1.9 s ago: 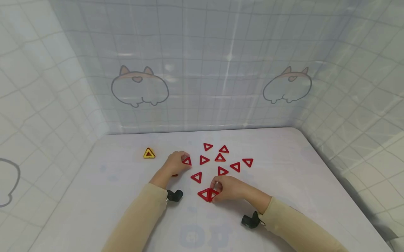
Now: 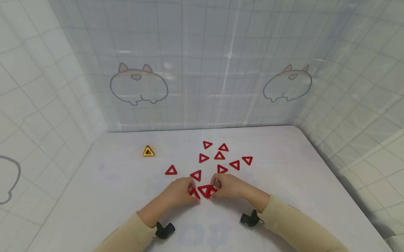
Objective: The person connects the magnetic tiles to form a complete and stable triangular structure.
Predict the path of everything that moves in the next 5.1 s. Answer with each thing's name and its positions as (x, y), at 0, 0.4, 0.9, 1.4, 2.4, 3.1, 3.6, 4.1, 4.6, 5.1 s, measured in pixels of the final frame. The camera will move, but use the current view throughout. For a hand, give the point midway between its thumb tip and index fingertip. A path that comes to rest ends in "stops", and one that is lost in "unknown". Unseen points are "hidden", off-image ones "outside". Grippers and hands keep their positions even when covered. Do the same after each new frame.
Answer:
red triangular magnetic tile: (195, 193) (196, 193) (198, 193) (198, 192) (200, 189) (200, 188) (201, 188) (200, 187) hidden hidden
left hand: (191, 199) (192, 198) (192, 198) (192, 198) (194, 193) (195, 191) (196, 191) (198, 190) (200, 191) (200, 193)
right hand: (206, 194) (206, 195) (206, 195) (206, 195) (205, 192) (202, 190) (202, 188) (203, 186) (209, 160) (203, 146)

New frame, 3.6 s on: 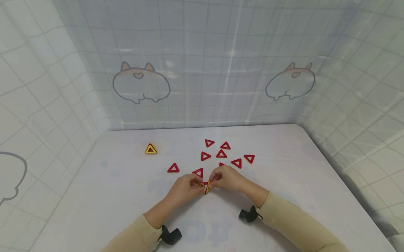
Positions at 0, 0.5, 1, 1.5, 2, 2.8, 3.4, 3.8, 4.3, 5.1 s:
red triangular magnetic tile: (210, 143) (210, 143) (210, 143) (210, 143) (208, 142) (209, 143) (213, 148) (217, 164) (216, 179) (213, 185)
right hand: (204, 187) (205, 184) (211, 159) (205, 144) (202, 143) (202, 145) (205, 150) (208, 168) (208, 184) (204, 190)

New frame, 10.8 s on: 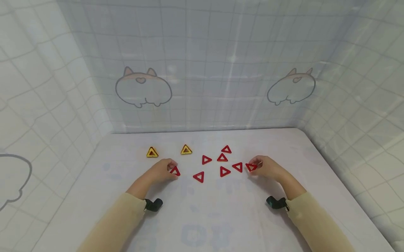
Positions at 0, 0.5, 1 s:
red triangular magnetic tile: (175, 171) (178, 174) (189, 181)
red triangular magnetic tile: (251, 167) (247, 171) (237, 177)
left hand: (171, 173) (173, 177) (186, 183)
right hand: (245, 170) (240, 175) (230, 180)

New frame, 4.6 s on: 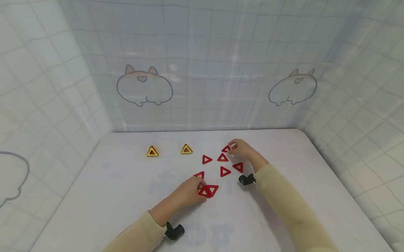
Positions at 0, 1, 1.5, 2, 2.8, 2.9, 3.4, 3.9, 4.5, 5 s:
red triangular magnetic tile: (205, 192) (206, 191) (206, 191) (206, 192) (206, 191) (206, 191) (208, 187) (209, 187) stops
red triangular magnetic tile: (227, 149) (230, 151) (228, 169) (222, 188) (220, 190) (220, 190) (218, 187) stops
left hand: (201, 196) (201, 196) (201, 196) (201, 196) (201, 195) (200, 196) (202, 191) (204, 190) stops
right hand: (223, 150) (226, 153) (224, 171) (217, 190) (215, 194) (215, 194) (213, 190) (213, 190) stops

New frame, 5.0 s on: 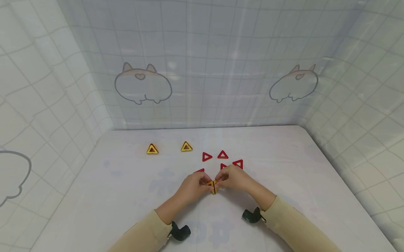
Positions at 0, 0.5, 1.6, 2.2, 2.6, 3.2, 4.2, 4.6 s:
red triangular magnetic tile: (206, 157) (206, 157) (206, 157) (206, 157) (203, 158) (201, 161) (195, 164) (199, 174)
left hand: (207, 188) (204, 188) (200, 156) (199, 158) (197, 159) (196, 162) (188, 164) (191, 176)

